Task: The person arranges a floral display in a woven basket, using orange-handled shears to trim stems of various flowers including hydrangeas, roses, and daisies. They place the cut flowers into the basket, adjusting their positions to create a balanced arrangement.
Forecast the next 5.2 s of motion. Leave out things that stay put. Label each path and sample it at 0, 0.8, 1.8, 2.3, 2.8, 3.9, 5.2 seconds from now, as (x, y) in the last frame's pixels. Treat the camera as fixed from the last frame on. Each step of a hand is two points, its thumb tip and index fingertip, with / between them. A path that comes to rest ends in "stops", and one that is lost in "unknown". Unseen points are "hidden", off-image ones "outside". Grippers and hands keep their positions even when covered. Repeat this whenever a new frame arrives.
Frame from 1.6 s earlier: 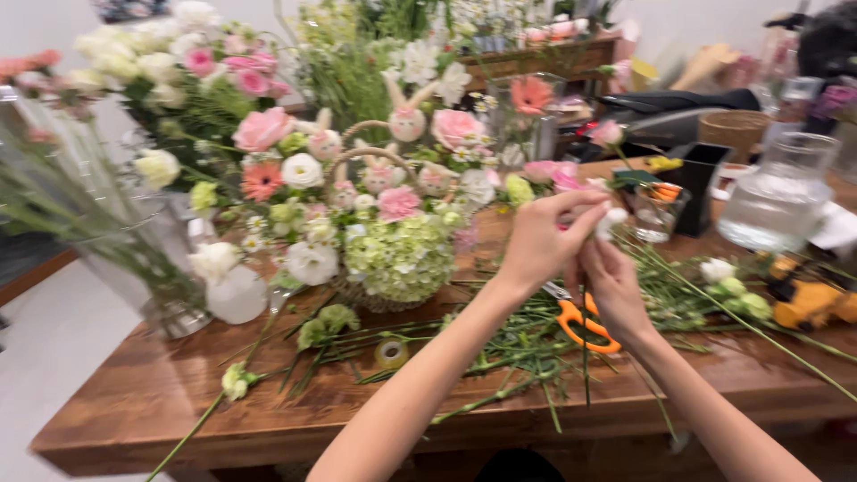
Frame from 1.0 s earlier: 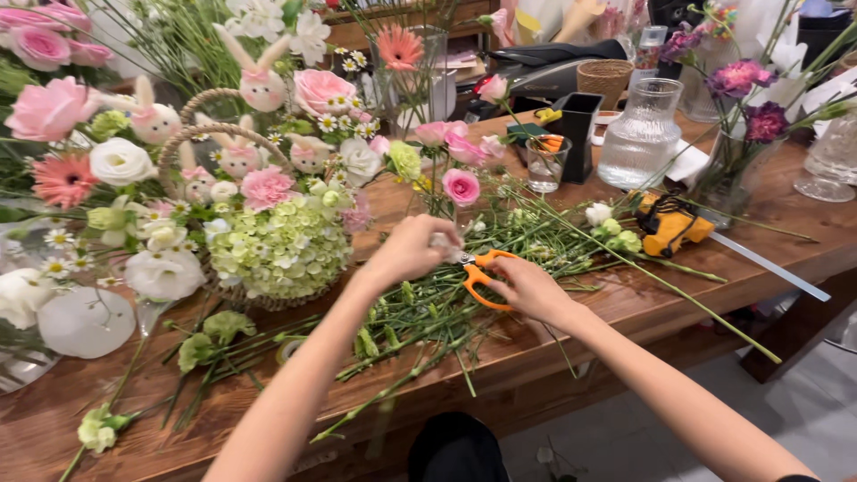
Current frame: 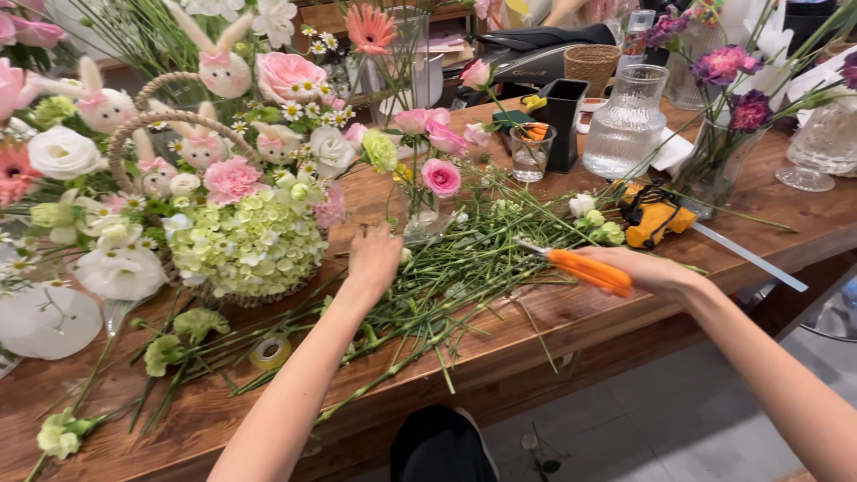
orange-handled shears: (573, 264) (603, 251) (601, 218) (594, 207) (608, 189) (580, 175) (535, 230)
white carnation: (403, 254) (369, 237) stops
long green stem with wispy sprigs: hidden (564, 208) (567, 184) (567, 174) (608, 186) (596, 209) hidden
left hand: (395, 254)/(399, 249) (526, 188)/(526, 187) (531, 169)/(527, 169) (542, 170)/(543, 154) (559, 123)/(564, 116) (533, 150)/(539, 141) (504, 209)/(504, 197)
right hand: (579, 266)/(562, 263) (603, 267)/(603, 241) (603, 234)/(606, 203) (594, 220)/(598, 188) (608, 201)/(612, 173) (582, 192)/(581, 148) (535, 246)/(532, 213)

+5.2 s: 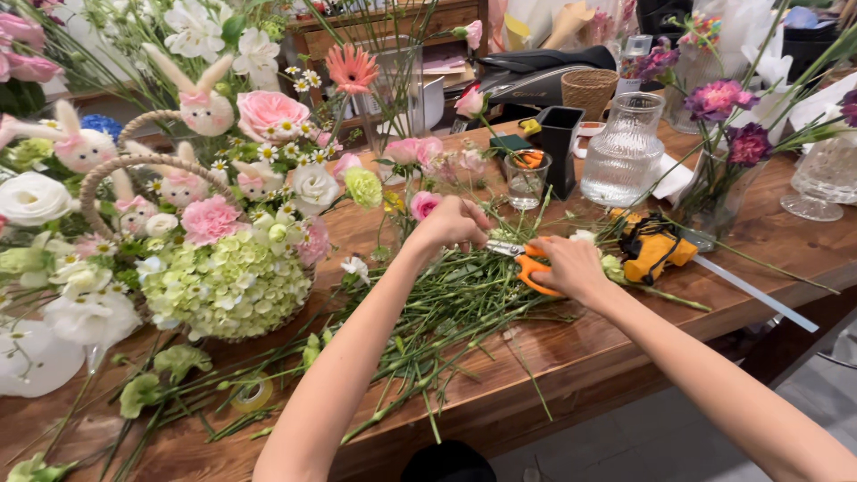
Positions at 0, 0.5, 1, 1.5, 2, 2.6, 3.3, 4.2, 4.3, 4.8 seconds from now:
short wispy green sprig: (458, 171) (447, 181) (464, 186) (500, 225) (505, 205) (472, 208) (386, 155) (347, 159) (344, 159) (338, 167)
left hand: (493, 244)/(494, 230) (487, 269)/(490, 251) (479, 246)/(490, 244) (540, 307)/(541, 295) (491, 296)/(488, 301) (483, 285)/(486, 287) (372, 331)/(381, 327) (336, 383)/(348, 385) stops
right hand: (529, 279)/(526, 244) (521, 280)/(518, 241) (561, 288)/(551, 290) (526, 290)/(513, 284) (538, 259)/(532, 255) (474, 275)/(469, 272) (396, 211)/(397, 207) (330, 212)/(338, 196) (327, 216)/(327, 193) (316, 218)/(310, 232)

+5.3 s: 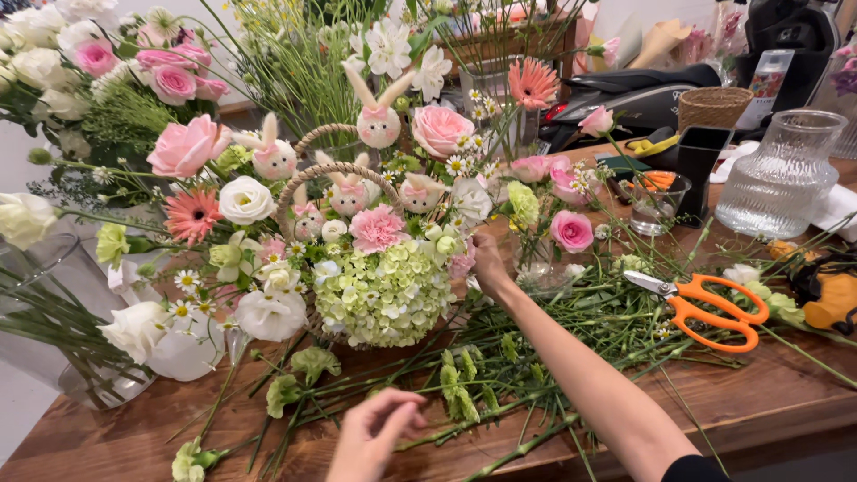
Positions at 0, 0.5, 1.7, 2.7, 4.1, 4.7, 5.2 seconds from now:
left hand: (415, 415)/(428, 411) (289, 444)/(301, 436) (242, 444)/(252, 438) (239, 445)/(248, 438) (238, 445)/(245, 440) (356, 409)/(357, 398) (581, 337)/(587, 333)
right hand: (452, 235)/(452, 250) (466, 236)/(456, 242) (456, 242)/(447, 239) (461, 242)/(455, 229) (557, 205)/(541, 208) (706, 329)/(690, 298) (716, 327)/(695, 280)

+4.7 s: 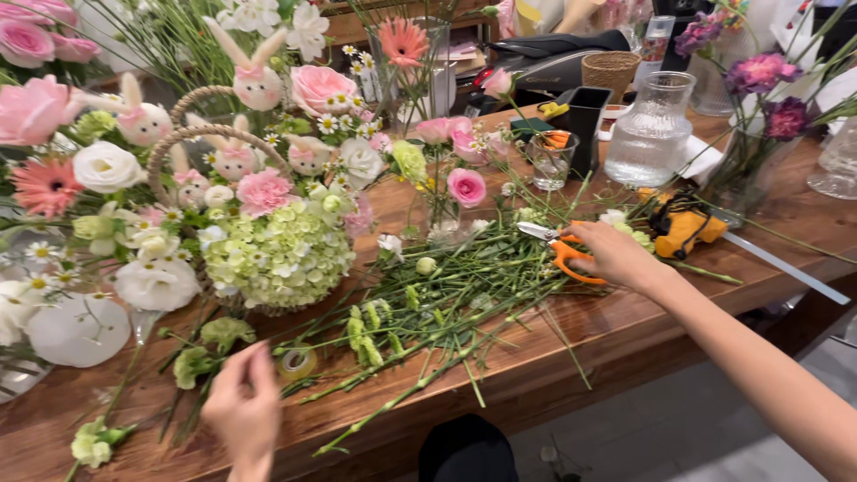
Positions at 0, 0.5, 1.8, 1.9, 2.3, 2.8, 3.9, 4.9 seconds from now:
orange-handled shears: (569, 248) (566, 243) (666, 255) (663, 258) (640, 270) (610, 261) (543, 261) (494, 284)
long green stem with wispy sprigs: hidden hidden (634, 278) (625, 281) (584, 290) (550, 291) (553, 299) (553, 299)
small daisy sprig: hidden hidden hidden hidden hidden hidden (398, 243) (420, 199)
left hand: (261, 360)/(262, 350) (461, 276)/(467, 272) (562, 182)/(571, 179) (559, 181)/(567, 178) (565, 173)/(573, 171) (576, 175)/(576, 179) (455, 232)/(461, 237) (424, 231)/(432, 236)
right hand: (570, 263)/(560, 238) (576, 260)/(563, 222) (674, 272)/(660, 243) (670, 280)/(656, 244) (645, 291)/(631, 250) (608, 278)/(601, 242) (541, 283)/(535, 248) (489, 298)/(477, 265)

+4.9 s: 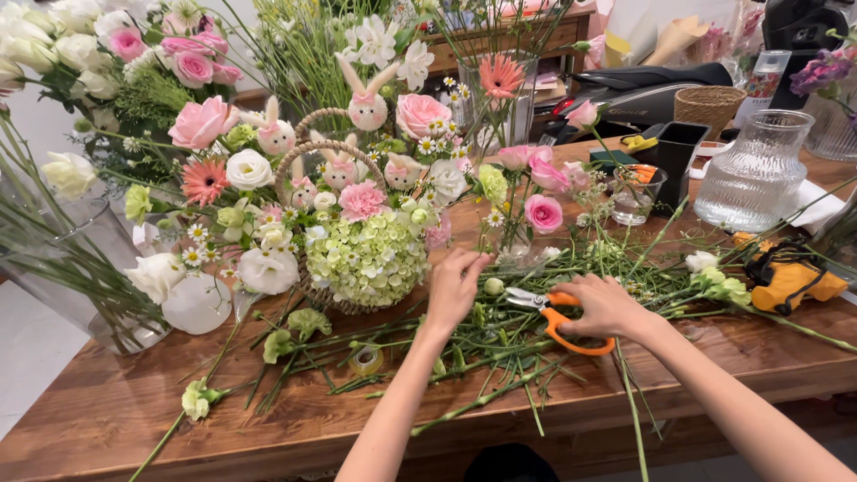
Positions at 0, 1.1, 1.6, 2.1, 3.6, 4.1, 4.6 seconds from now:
small daisy sprig: (494, 220) (469, 163) (473, 165) (470, 162) stops
left hand: (495, 251)/(502, 257) (403, 378)/(404, 355) (364, 373)/(367, 363) (359, 389)/(370, 386) (351, 382)/(362, 383) stops
right hand: (553, 327)/(544, 292) (479, 199)/(479, 196) (452, 214)/(444, 201) (444, 214)/(438, 218) (442, 223)/(432, 224) (441, 219)/(430, 220) (490, 248)/(476, 240)

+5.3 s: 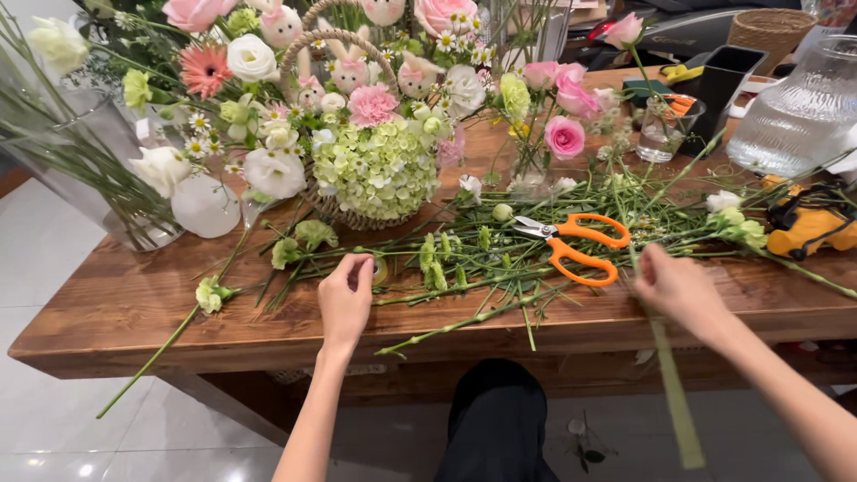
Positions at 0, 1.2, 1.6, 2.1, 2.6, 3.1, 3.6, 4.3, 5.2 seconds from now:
orange-handled shears: (568, 241) (569, 244) (570, 241) (574, 237) (594, 223) (576, 220) stops
white carnation: (470, 187) (568, 148) (779, 78) (619, 41) (607, 31) (613, 66) (609, 102) (564, 37) (529, 31)
long green stem with wispy sprigs: (645, 288) (819, 247) stops
left hand: (370, 268)/(377, 267) (475, 205)/(499, 194) (625, 134)/(637, 128) (572, 132)/(583, 133) (577, 130)/(580, 127) (581, 144)/(585, 143) (563, 152)/(563, 151) (463, 269)/(472, 256) (306, 293)/(318, 287)
right hand: (629, 288)/(645, 277) (568, 263)/(572, 241) (571, 260)/(574, 236) (582, 258)/(568, 220) (575, 246)/(586, 209) (573, 237)/(574, 203) (533, 174)/(528, 162) (496, 107)/(491, 111) (461, 112)/(457, 113)

